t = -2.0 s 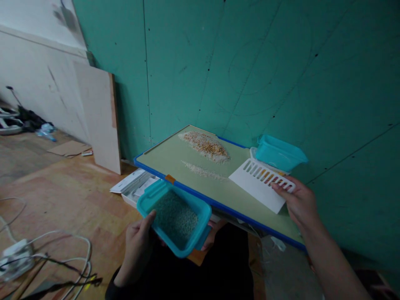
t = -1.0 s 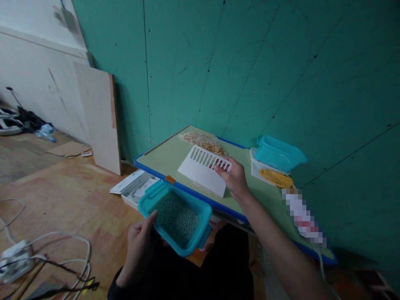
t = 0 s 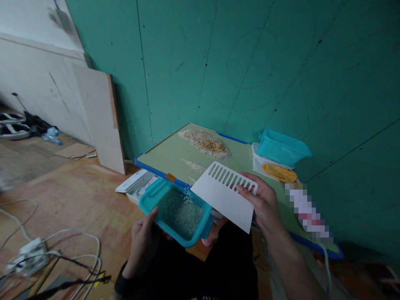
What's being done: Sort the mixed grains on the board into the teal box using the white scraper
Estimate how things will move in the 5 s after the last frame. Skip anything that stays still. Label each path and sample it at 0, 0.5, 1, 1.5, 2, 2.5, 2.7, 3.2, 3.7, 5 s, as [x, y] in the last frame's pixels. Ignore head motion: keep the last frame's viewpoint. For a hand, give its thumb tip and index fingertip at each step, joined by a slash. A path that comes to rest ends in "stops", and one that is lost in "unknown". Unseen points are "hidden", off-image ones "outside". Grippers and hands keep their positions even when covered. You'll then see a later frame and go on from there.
white slotted scraper: [225, 193] [221, 185] [214, 178] [211, 177] [267, 181] [246, 173] [239, 172] [213, 165] [198, 163] [229, 178]
right hand: [238, 184]/[242, 175] [232, 178]/[237, 169] [223, 171]/[229, 163] [220, 170]/[225, 162] [272, 179]/[276, 173] [255, 171]/[259, 167] [247, 172]/[251, 168] [220, 162]/[225, 158] [206, 159]/[212, 154] [237, 173]/[242, 167]

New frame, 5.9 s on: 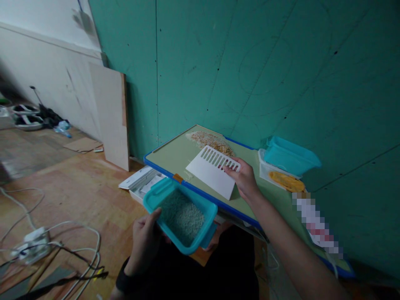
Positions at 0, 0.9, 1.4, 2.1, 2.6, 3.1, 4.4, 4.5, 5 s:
white slotted scraper: [213, 170] [205, 173] [257, 175] [230, 170] [210, 168] [231, 180] [211, 170] [208, 171] [205, 171]
left hand: [163, 207]/[161, 231] [163, 206]/[161, 232] [164, 207]/[162, 231] [168, 207]/[163, 231] [167, 206]/[162, 231] [164, 206]/[162, 230] [162, 205]/[158, 229] [162, 204]/[157, 228] [161, 200]/[157, 224]
right hand: [221, 166]/[227, 161] [213, 167]/[220, 161] [265, 172]/[271, 166] [238, 167]/[245, 163] [218, 164]/[223, 159] [240, 175]/[246, 171] [219, 165]/[225, 160] [216, 165]/[222, 161] [213, 166]/[220, 161]

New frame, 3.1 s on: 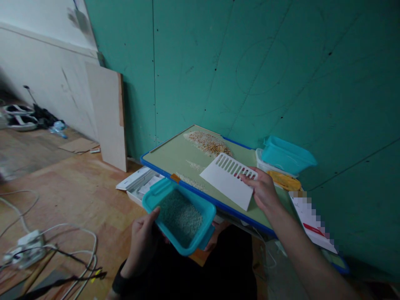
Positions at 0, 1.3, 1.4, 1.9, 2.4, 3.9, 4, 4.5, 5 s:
white slotted scraper: [229, 179] [208, 169] [206, 171] [202, 170] [207, 168] [232, 173] [236, 174] [256, 199] [258, 201]
right hand: [237, 174]/[243, 170] [216, 165]/[223, 160] [213, 165]/[220, 160] [211, 166]/[217, 161] [216, 164]/[222, 158] [242, 169]/[247, 163] [246, 170]/[250, 165] [268, 193]/[269, 186] [271, 195]/[272, 188]

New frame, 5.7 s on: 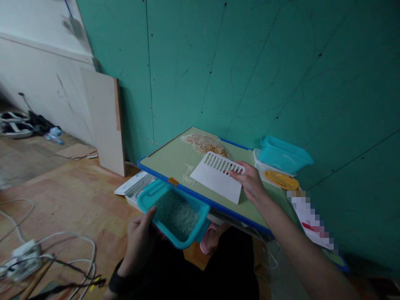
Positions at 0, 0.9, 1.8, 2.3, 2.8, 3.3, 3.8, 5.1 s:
teal plastic box with rice: [174, 213] [169, 213] [169, 207] stops
white slotted scraper: [218, 176] [220, 163] [199, 176] [199, 175] [200, 166] [194, 172] [197, 167] [193, 172]
left hand: [159, 205]/[157, 229] [153, 206]/[152, 231] [154, 198]/[156, 221] stops
right hand: [226, 171]/[232, 165] [226, 158]/[233, 154] [207, 170]/[213, 164] [208, 169]/[214, 163] [208, 162]/[215, 156] [202, 165]/[209, 159] [205, 162]/[212, 156] [201, 166]/[208, 160]

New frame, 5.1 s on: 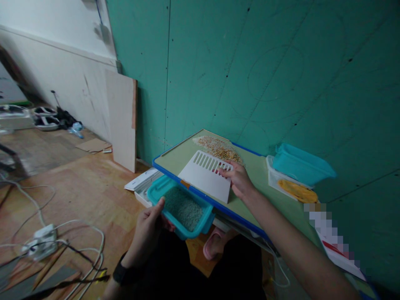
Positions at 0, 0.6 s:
white slotted scraper: [206, 175] [221, 184]
right hand: [215, 169]/[221, 164] [231, 178]/[236, 174]

